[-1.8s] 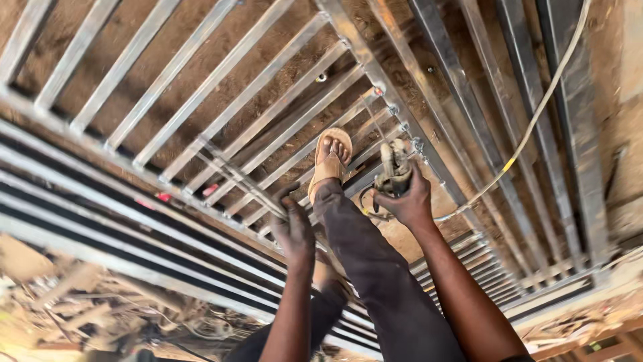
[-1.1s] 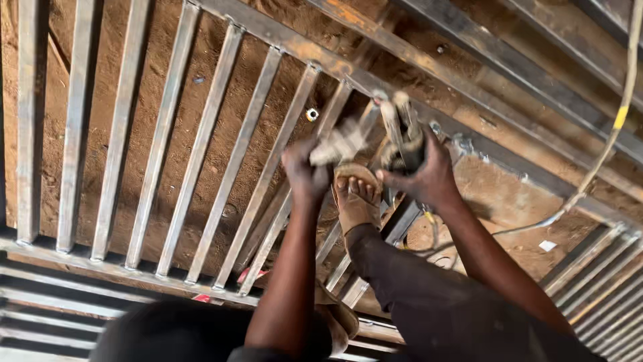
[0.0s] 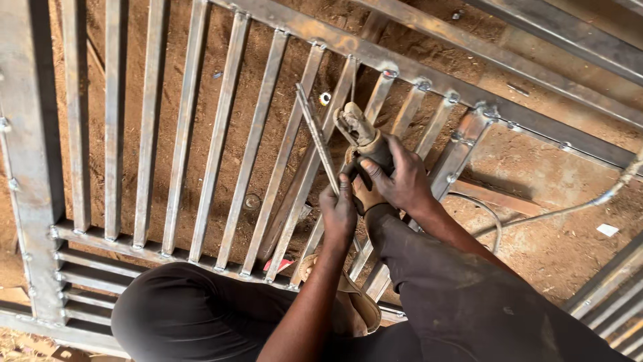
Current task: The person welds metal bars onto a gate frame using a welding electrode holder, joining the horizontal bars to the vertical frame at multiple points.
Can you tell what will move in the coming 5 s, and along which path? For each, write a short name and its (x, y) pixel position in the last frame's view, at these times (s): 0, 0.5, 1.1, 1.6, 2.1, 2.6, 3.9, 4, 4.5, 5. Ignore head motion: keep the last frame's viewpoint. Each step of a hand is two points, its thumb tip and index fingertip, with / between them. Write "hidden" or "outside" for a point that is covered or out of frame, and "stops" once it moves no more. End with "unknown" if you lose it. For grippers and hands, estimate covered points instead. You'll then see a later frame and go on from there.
welding electrode holder: (366, 139) (360, 137) (360, 137) (363, 135) (365, 134) (365, 134) (340, 126) (335, 120) (331, 113) (333, 114)
bundle of welding rods: (323, 153) (319, 154) (318, 151) (319, 153) (320, 149) (320, 151) (311, 159) (306, 158) stops
left hand: (345, 176)/(353, 167) (340, 174)/(347, 162) (340, 173)/(348, 162) (340, 172)/(349, 161) (340, 171)/(350, 161) (340, 171)/(352, 161) (331, 173)/(334, 156) (328, 170)/(332, 155) (324, 165)/(327, 146) (326, 166)/(327, 148)
right hand: (363, 163)/(376, 134) (355, 159)/(369, 133) (356, 157)/(368, 136) (357, 156)/(372, 130) (360, 155)/(372, 130) (360, 154)/(374, 128) (338, 150)/(350, 121) (332, 146)/(343, 119) (326, 137)/(339, 111) (328, 136)/(341, 112)

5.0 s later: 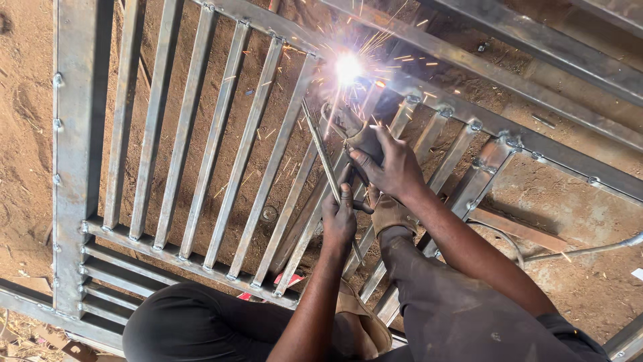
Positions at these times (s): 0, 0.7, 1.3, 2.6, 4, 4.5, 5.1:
welding electrode holder: (358, 133) (362, 132) (366, 132) (335, 130) (329, 114) (330, 111) (332, 108)
bundle of welding rods: (329, 171) (331, 170) (335, 172) (311, 171) (307, 155) stops
left hand: (347, 183)/(349, 166) (348, 183)/(352, 166) (350, 183)/(356, 167) (330, 182)/(347, 198) (323, 161)/(332, 147) stops
right hand: (351, 153)/(366, 132) (355, 151)/(371, 130) (356, 151)/(372, 131) (333, 155)/(350, 117) (323, 129)/(337, 109) (324, 128)/(340, 110) (328, 128)/(343, 110)

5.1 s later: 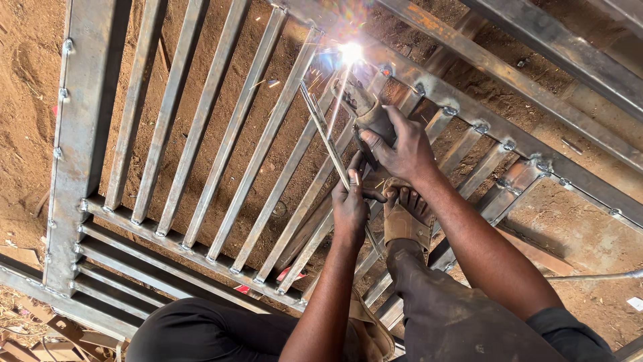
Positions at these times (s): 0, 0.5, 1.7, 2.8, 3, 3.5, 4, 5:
welding electrode holder: (368, 113) (372, 114) (368, 114) (425, 104) (391, 120) (292, 134) (299, 112) (304, 89)
bundle of welding rods: (336, 159) (336, 159) (331, 156) (337, 99) (272, 130) (142, 147) (186, 126) (272, 128)
left hand: (353, 168)/(361, 152) (355, 169)/(362, 151) (346, 167)/(356, 177) (346, 138)/(354, 131) (283, 142)/(304, 134) (161, 144)/(195, 130) (212, 131)/(240, 129) (286, 140)/(300, 129)
right hand: (363, 135)/(376, 115) (364, 134)/(381, 111) (362, 132)/(380, 119) (411, 129)/(430, 98) (381, 148)/(403, 121) (290, 175)/(306, 138) (296, 138)/(310, 107) (299, 108)/(322, 93)

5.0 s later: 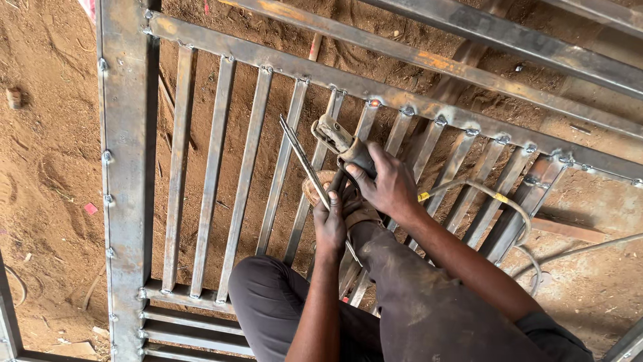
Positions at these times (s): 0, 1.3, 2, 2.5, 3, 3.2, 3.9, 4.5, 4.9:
welding electrode holder: (347, 147) (352, 147) (359, 146) (359, 143) (347, 147) (335, 143) (316, 130) (318, 128) (325, 129)
bundle of welding rods: (315, 183) (320, 182) (324, 182) (327, 184) (317, 188) (311, 184) (305, 176) stops
left hand: (334, 192)/(339, 176) (337, 190)/(341, 171) (338, 190)/(346, 175) (341, 191)/(347, 177) (337, 195)/(349, 185) (330, 198)/(340, 185) (322, 184)/(329, 168) stops
right hand: (348, 167)/(363, 145) (352, 164)/(367, 143) (354, 163)/(366, 143) (360, 163)/(370, 144) (353, 171)/(375, 134) (340, 167)/(358, 131) (319, 152)/(332, 128) (321, 150)/(331, 122) (364, 122)/(337, 125)

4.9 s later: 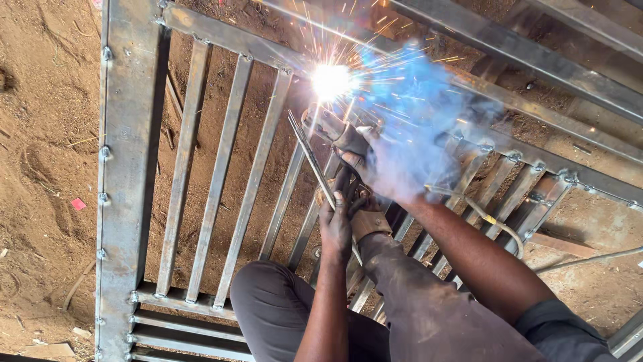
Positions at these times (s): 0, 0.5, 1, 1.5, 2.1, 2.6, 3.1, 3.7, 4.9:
welding electrode holder: (344, 136) (350, 135) (353, 135) (355, 135) (313, 135) (262, 134) (284, 123) (295, 116) (298, 113)
bundle of welding rods: (321, 179) (324, 179) (325, 181) (326, 179) (277, 191) (243, 202) (282, 188) (290, 174) (291, 175)
left hand: (337, 192)/(343, 173) (341, 191)/(345, 172) (341, 191)/(345, 172) (342, 189)/(346, 171) (305, 197)/(313, 173) (267, 195)/(279, 179) (294, 183)/(303, 164) (303, 169)/(314, 163) (305, 173)/(314, 161)
right hand: (385, 132)/(356, 132) (348, 154)/(361, 129) (351, 155)/(363, 127) (352, 152)/(365, 126) (317, 163)/(336, 134) (275, 165)/(278, 128) (303, 163)/(315, 119) (302, 140)/(313, 107) (308, 139)/(318, 107)

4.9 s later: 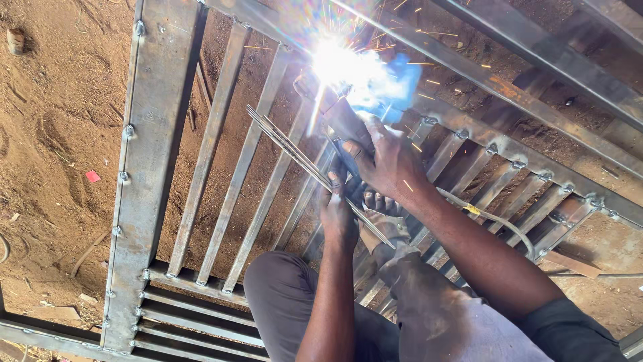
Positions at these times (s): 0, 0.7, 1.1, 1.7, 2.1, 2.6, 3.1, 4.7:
welding electrode holder: (338, 116) (338, 112) (337, 112) (331, 106) (318, 132) (328, 125) (320, 76) (387, 49)
bundle of welding rods: (316, 174) (317, 174) (315, 172) (313, 169) (298, 178) (288, 171) (282, 147) (244, 172)
left hand: (332, 175)/(341, 161) (330, 171)/(343, 155) (328, 170)/(339, 159) (325, 167)/(336, 153) (317, 174)/(335, 171) (332, 182)/(330, 163) (325, 152)/(316, 135) (286, 189)/(301, 165)
right hand: (346, 144)/(359, 110) (345, 144)/(360, 112) (342, 142)/(360, 112) (338, 138)/(359, 104) (336, 166)/(356, 126) (347, 168)/(362, 124) (340, 115)/(354, 88) (377, 80)/outside

